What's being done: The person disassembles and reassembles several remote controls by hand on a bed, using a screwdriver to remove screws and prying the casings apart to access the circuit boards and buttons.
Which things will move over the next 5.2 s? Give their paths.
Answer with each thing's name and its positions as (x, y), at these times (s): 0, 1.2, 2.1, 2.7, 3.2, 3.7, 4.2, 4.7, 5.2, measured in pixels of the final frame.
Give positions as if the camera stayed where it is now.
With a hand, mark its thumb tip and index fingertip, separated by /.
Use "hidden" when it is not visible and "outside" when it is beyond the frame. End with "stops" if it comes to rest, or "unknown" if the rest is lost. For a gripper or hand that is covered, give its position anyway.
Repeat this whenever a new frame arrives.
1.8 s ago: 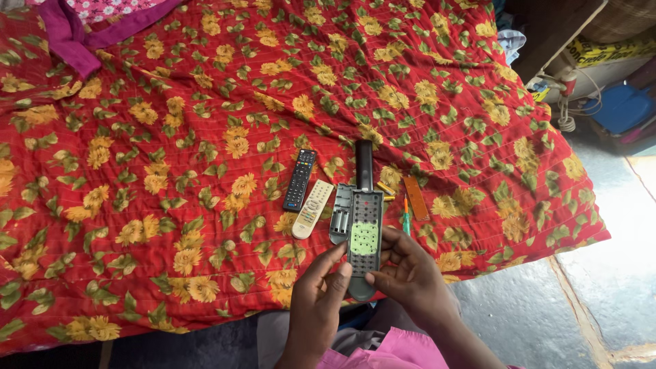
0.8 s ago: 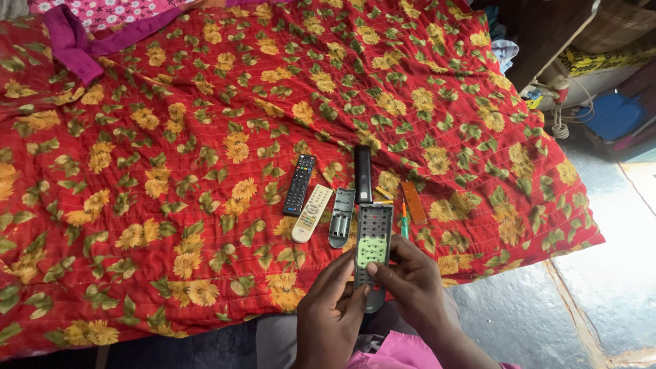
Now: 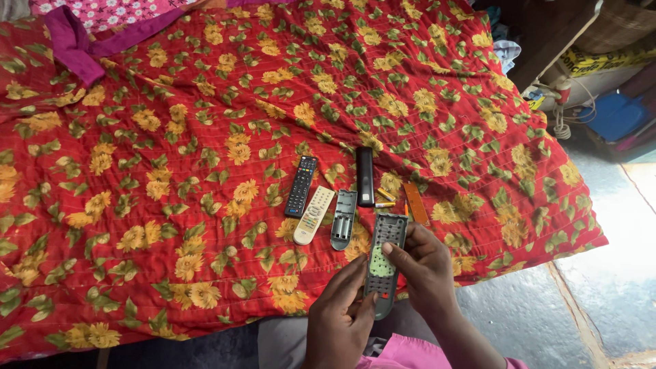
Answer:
grey remote front casing with green keypad: (384, 264) (379, 257) (367, 228) (376, 227) (372, 240) (372, 242) (354, 233) (359, 231) (347, 231)
left hand: (375, 297)/(365, 257) (359, 268)/(385, 253) (383, 255)/(349, 209) (382, 256)/(342, 207) (342, 215)/(351, 211) (344, 222)/(349, 204) (331, 225)/(342, 200) (329, 219)/(342, 213) (314, 215)/(321, 211)
right hand: (386, 246)/(390, 238) (393, 216)/(381, 206) (391, 237)/(358, 207) (403, 235)/(367, 207) (397, 244)/(357, 218) (400, 247)/(358, 219) (373, 261)/(358, 236) (371, 253)/(356, 234) (372, 256)/(359, 236)

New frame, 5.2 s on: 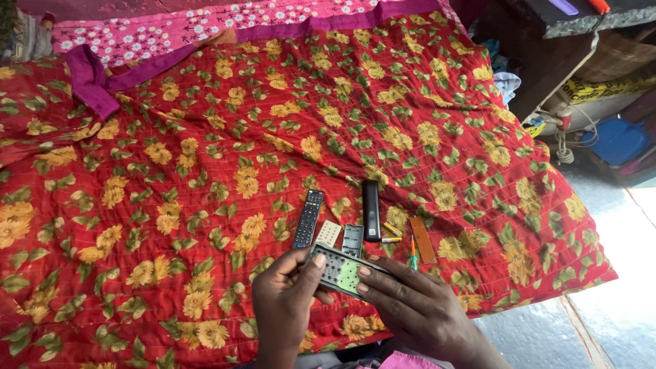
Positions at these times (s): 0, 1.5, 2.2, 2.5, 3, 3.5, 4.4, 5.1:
grey remote front casing with green keypad: (352, 277) (368, 269) (373, 269) (378, 273) (378, 303) (372, 285) (317, 265) (325, 263)
left hand: (318, 259)/(325, 253) (327, 262)/(340, 264) (329, 264)/(346, 259) (337, 274)/(353, 264) (337, 302)/(358, 305) (323, 284)/(338, 260) (297, 264)/(320, 253) (306, 261)/(328, 253)
right hand: (378, 303)/(364, 284) (423, 260)/(407, 263) (424, 256)/(406, 263) (428, 265)/(410, 266) (414, 318)/(403, 301) (394, 327)/(397, 310) (340, 285)/(337, 259) (426, 251)/(433, 239)

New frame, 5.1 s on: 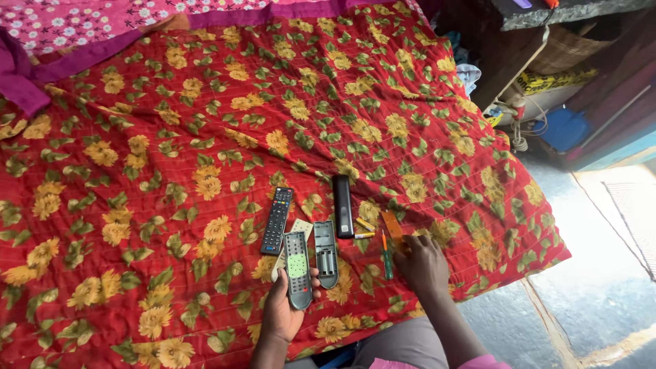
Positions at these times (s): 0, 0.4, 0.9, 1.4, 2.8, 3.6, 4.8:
grey remote front casing with green keypad: (297, 270) (297, 271) (305, 274) (325, 286) (337, 295) (342, 297) (342, 298)
orange and green circuit board: (396, 232) (388, 237) (341, 268) (351, 266) (340, 293) stops
left hand: (278, 270)/(300, 258) (278, 271)/(300, 259) (285, 277)/(309, 262) (311, 297)/(334, 274) (318, 307)/(354, 290) (323, 309)/(358, 291) (324, 308)/(360, 292)
right hand: (399, 250)/(405, 237) (406, 251)/(402, 254) (365, 279)/(366, 278) (383, 277)/(381, 275) (355, 361)/(355, 329) (372, 367)/(361, 344) (368, 352)/(359, 335)

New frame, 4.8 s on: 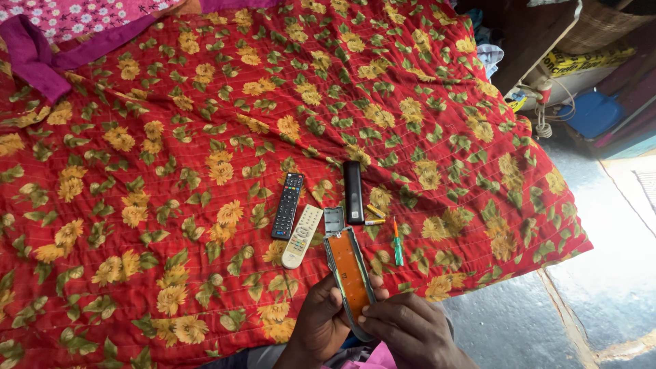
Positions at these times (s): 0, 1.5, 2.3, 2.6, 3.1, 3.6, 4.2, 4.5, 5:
grey remote front casing with green keypad: (351, 282) (349, 279) (352, 280) (351, 279) (353, 279) (356, 279) (363, 286) (365, 289) (369, 293)
orange and green circuit board: (351, 277) (350, 275) (353, 274) (352, 274) (354, 274) (356, 278) (363, 282) (365, 286) (369, 289)
left hand: (332, 291)/(368, 277) (328, 284)/(358, 267) (330, 283)/(359, 268) (330, 283)/(361, 269) (334, 283)/(359, 273) (334, 285)/(363, 269) (340, 287)/(370, 267) (340, 291)/(371, 269) (346, 296)/(376, 281)
right hand: (374, 335)/(365, 319) (364, 326)/(360, 284) (366, 328)/(356, 298) (372, 326)/(353, 309) (369, 332)/(356, 316) (366, 339)/(369, 275) (370, 345)/(369, 283) (375, 349)/(372, 286) (378, 351)/(376, 286)

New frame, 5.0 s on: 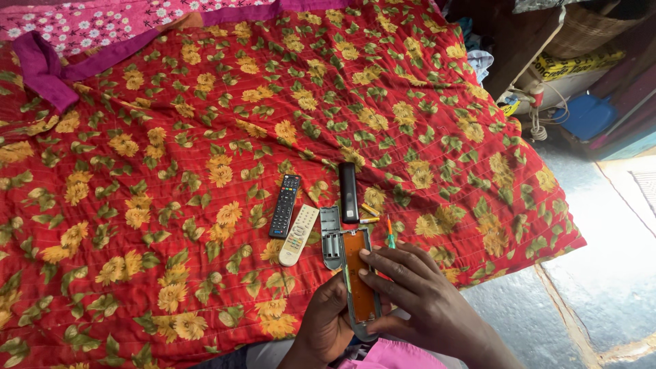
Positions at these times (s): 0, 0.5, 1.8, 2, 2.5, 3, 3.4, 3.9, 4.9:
left hand: (338, 287)/(368, 274) (338, 281)/(365, 269) (342, 280)/(363, 264) (331, 275)/(358, 257) (352, 287)/(360, 262) (358, 290)/(358, 261) (361, 291)/(360, 262) (356, 289)/(365, 273) (354, 284)/(345, 275)
right hand: (368, 336)/(365, 274) (370, 339)/(367, 274) (364, 265)/(368, 246) (365, 262)/(368, 244) (361, 266)/(367, 246) (363, 259)/(368, 235) (369, 254)/(374, 238) (370, 255)/(372, 245) (363, 259)/(367, 249)

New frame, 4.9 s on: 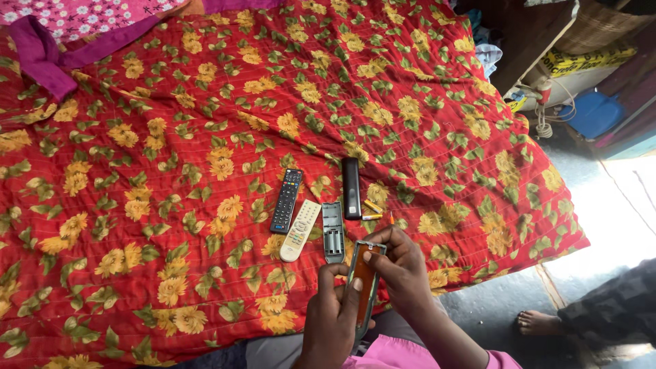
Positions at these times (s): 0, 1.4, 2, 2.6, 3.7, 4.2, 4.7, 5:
grey remote front casing with green keypad: (362, 290) (349, 294) (334, 278) (337, 268) (330, 258) (320, 249) (321, 258) (319, 260)
orange and green circuit board: (363, 284) (348, 289) (332, 273) (334, 263) (327, 252) (317, 245) (318, 254) (315, 255)
left hand: (358, 281)/(349, 271) (342, 274)/(330, 291) (323, 257)/(311, 281) (335, 263)/(321, 275) (322, 248)/(319, 260) (314, 245)/(313, 252) (319, 255)/(312, 269) (317, 255)/(310, 269)
right hand: (368, 255)/(372, 246) (352, 277)/(356, 267) (344, 294)/(348, 276) (347, 288)/(354, 267) (346, 309)/(348, 279) (346, 304)/(350, 270) (334, 300)/(339, 266) (331, 300)/(333, 269)

